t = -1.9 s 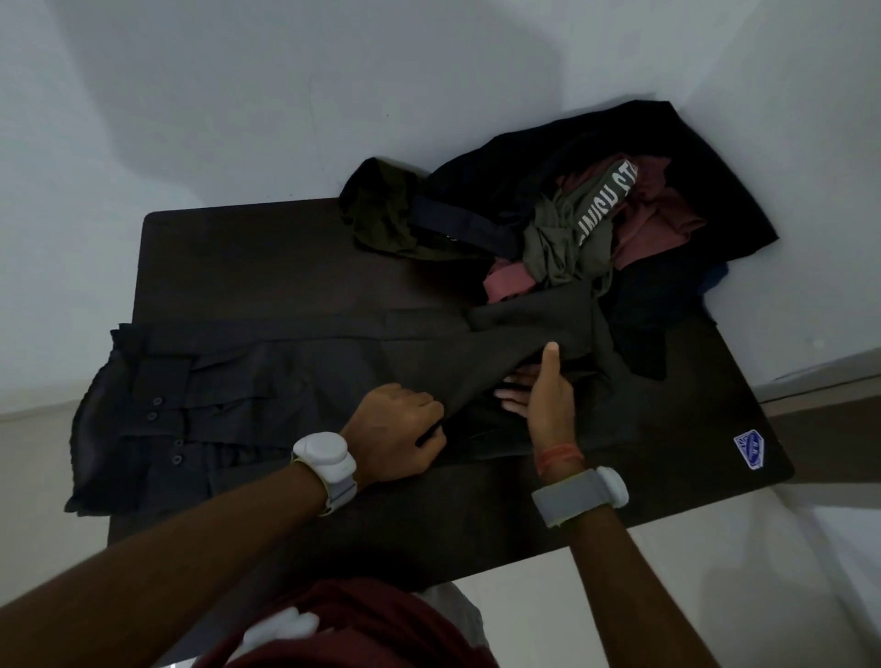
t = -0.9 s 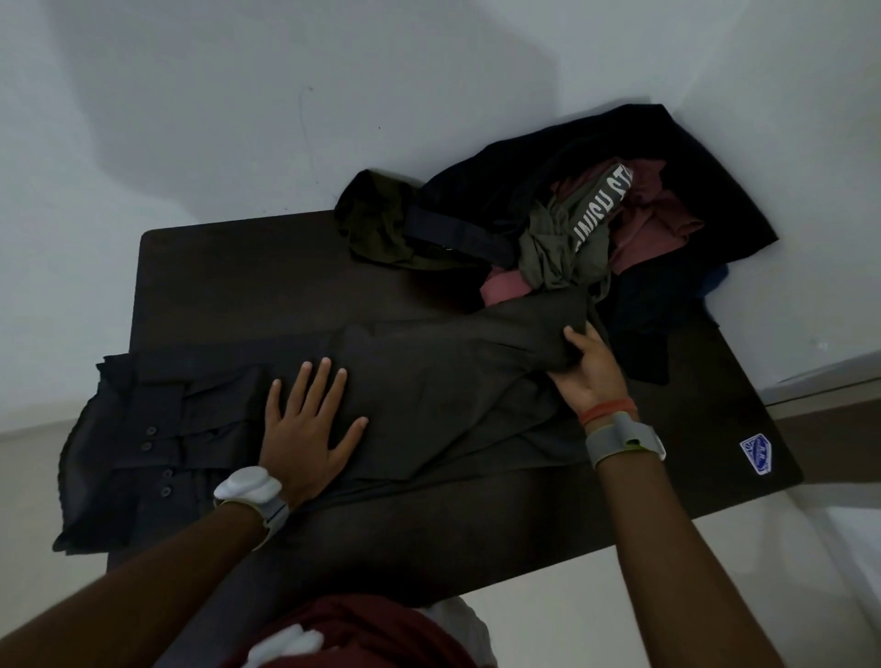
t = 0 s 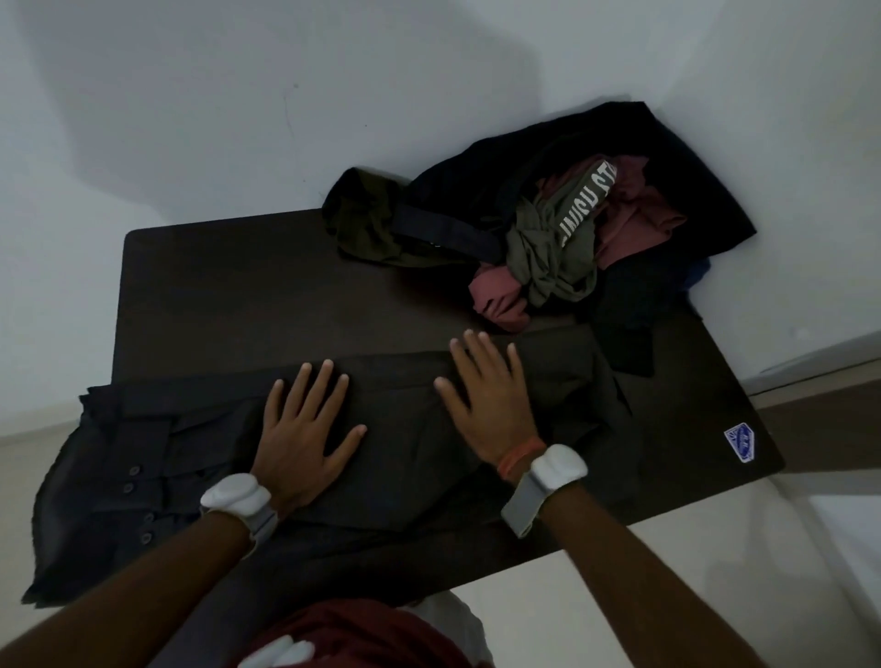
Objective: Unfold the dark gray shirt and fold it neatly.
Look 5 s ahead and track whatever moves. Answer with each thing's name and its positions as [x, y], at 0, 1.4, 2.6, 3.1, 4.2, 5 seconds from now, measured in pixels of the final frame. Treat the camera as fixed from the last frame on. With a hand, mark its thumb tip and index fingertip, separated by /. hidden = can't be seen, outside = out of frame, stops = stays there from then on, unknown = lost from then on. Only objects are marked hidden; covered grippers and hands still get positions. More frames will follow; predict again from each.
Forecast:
dark gray button-up shirt: [372, 448] [371, 444] [377, 415] [386, 416] [377, 451] [400, 458]
left hand: [357, 429]/[339, 381] [342, 426]/[316, 383] [519, 445]/[518, 399] [536, 422]/[530, 379] [130, 460]/[140, 471] [179, 446]/[168, 430]
right hand: [448, 379]/[459, 345] [524, 420]/[555, 388] [559, 467]/[580, 440] [569, 430]/[573, 419] [190, 487]/[226, 432] [183, 426]/[215, 420]

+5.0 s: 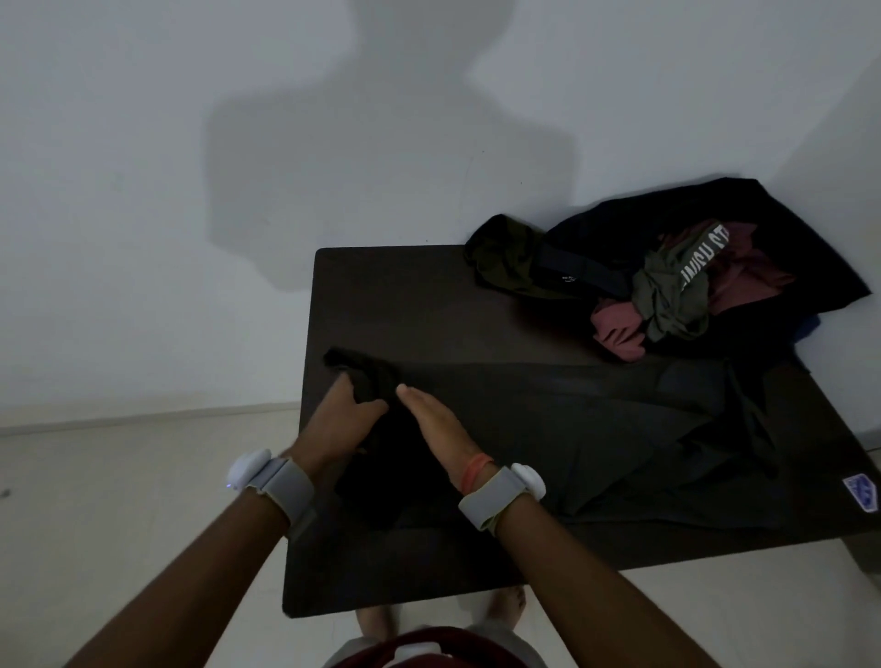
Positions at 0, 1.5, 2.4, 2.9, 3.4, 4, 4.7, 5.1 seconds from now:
dark gray button-up shirt: [557, 441] [586, 435] [582, 439] [581, 441] [417, 427] [454, 444] [464, 460] [461, 464]
left hand: [381, 405]/[373, 392] [431, 412]/[394, 412] [427, 413]/[404, 382] [410, 387]/[407, 406] [334, 351]/[343, 369] [392, 382]/[376, 339] [401, 396]/[382, 393] [451, 447]/[432, 409]
right hand: [394, 387]/[393, 395] [451, 426]/[452, 418] [450, 427]/[461, 386] [404, 461]/[428, 419] [441, 407]/[437, 380] [511, 439]/[511, 416] [524, 447]/[548, 397] [473, 441]/[476, 390]

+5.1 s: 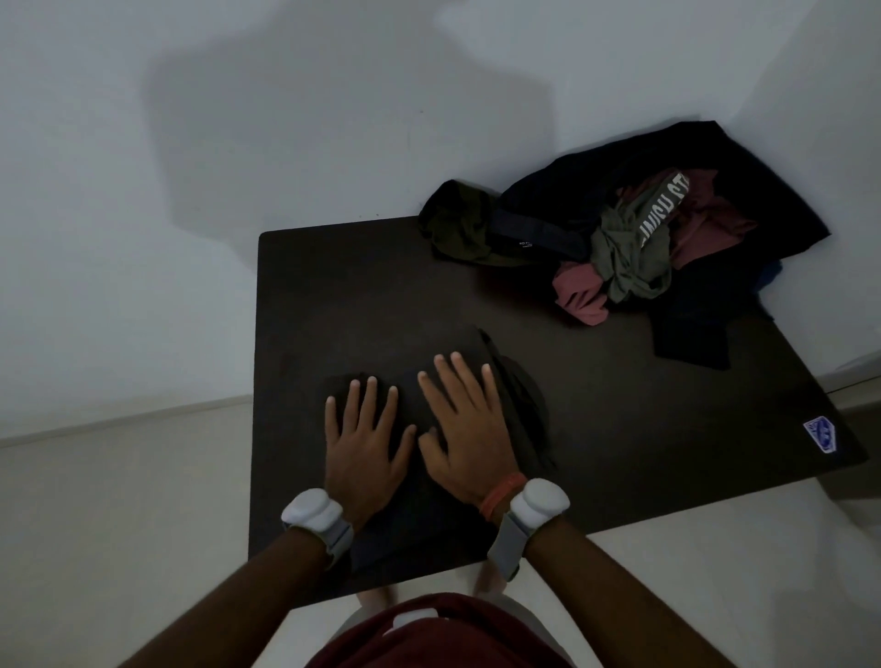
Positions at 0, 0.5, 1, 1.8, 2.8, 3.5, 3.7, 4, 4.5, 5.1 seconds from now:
dark gray button-up shirt: [420, 448] [419, 448] [416, 447] [444, 435] [490, 416] [447, 415] [454, 432] [445, 434] [446, 444] [446, 441]
left hand: [409, 431]/[389, 393] [407, 429]/[363, 389] [400, 422]/[363, 388] [411, 450]/[378, 482] [411, 364]/[414, 388] [340, 369]/[368, 368] [371, 392]/[376, 393] [361, 401]/[367, 411] [348, 359]/[333, 358] [345, 368]/[344, 354]
right hand: [429, 424]/[429, 371] [435, 409]/[452, 371] [417, 391]/[436, 352] [498, 435]/[494, 404] [401, 393]/[423, 358] [486, 355]/[475, 347] [508, 376]/[507, 364] [504, 368]/[504, 369] [489, 340]/[495, 334] [481, 334]/[467, 325]

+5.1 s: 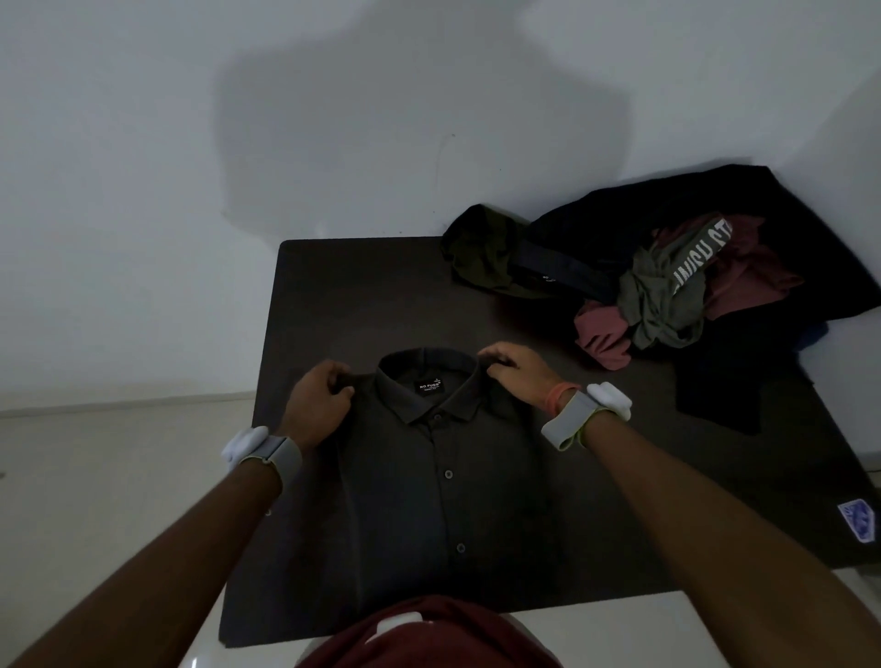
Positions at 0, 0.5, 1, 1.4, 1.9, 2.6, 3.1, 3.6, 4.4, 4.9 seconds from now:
dark gray button-up shirt: [445, 479] [449, 468] [459, 477] [455, 487] [449, 495] [456, 515] [643, 554] [856, 594] outside outside
left hand: [348, 391]/[349, 376] [340, 397]/[337, 390] [337, 388]/[333, 401] [335, 392]/[338, 418] [324, 417]/[320, 428] [385, 426]/[364, 454] [497, 453]/[472, 469] [610, 465]/[588, 478] [667, 431]/[654, 419] [672, 393]/[662, 382]
right hand: [493, 370]/[479, 358] [484, 367]/[483, 355] [504, 355]/[504, 377] [496, 362]/[497, 383] [501, 373]/[502, 359] [499, 426]/[509, 393] [622, 446]/[624, 423] [684, 480]/[732, 460] [773, 428]/[813, 415] [816, 359]/[827, 341]

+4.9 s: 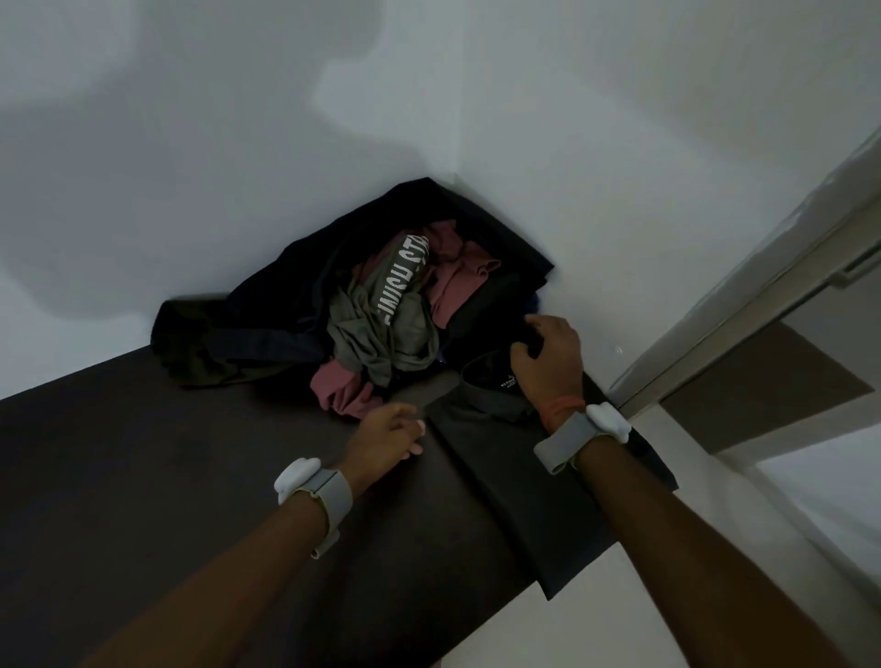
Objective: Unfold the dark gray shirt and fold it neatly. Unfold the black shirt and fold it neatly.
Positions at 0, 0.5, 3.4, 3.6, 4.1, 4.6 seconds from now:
black shirt: [306, 275] [317, 280] [184, 524] [198, 537] [194, 616] outside
left hand: [415, 423]/[412, 412] [319, 404]/[323, 394] outside outside outside outside
right hand: [515, 342]/[521, 320] [285, 350]/[307, 306] [230, 554]/[237, 478] [242, 528]/[240, 490] [215, 622]/[228, 599] outside

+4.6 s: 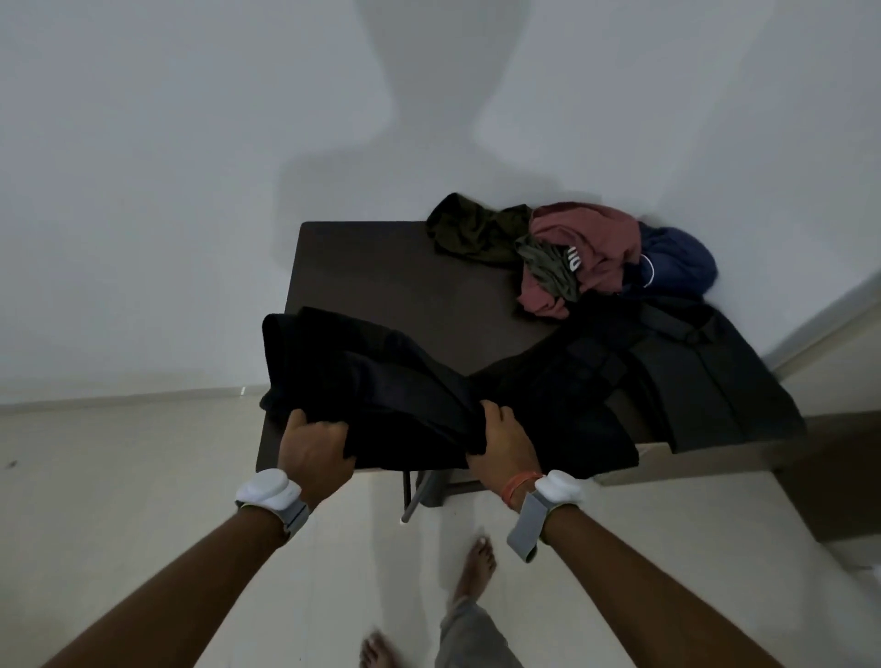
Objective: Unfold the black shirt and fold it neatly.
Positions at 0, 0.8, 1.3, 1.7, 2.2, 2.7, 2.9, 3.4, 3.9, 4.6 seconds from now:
black shirt: [440, 406] [422, 445] [429, 426] [414, 455] [417, 476] [431, 488] [409, 471] [366, 424] [394, 466] [375, 448]
left hand: [339, 469]/[333, 466] [388, 397]/[374, 406] [356, 441]/[372, 403] [357, 455]/[353, 444] [382, 435]/[361, 414] [374, 434]/[359, 451] [372, 402]/[363, 417] [331, 310]/[328, 320] [386, 405]/[385, 380] [333, 318]/[345, 334]
right hand: [468, 453]/[479, 410] [422, 418]/[442, 382] [410, 463]/[412, 449] [426, 431]/[440, 394] [420, 426]/[420, 427] [410, 406]/[407, 408] [419, 378]/[415, 378] [348, 474]/[368, 468] [370, 327]/[388, 347] [479, 347]/[490, 357]

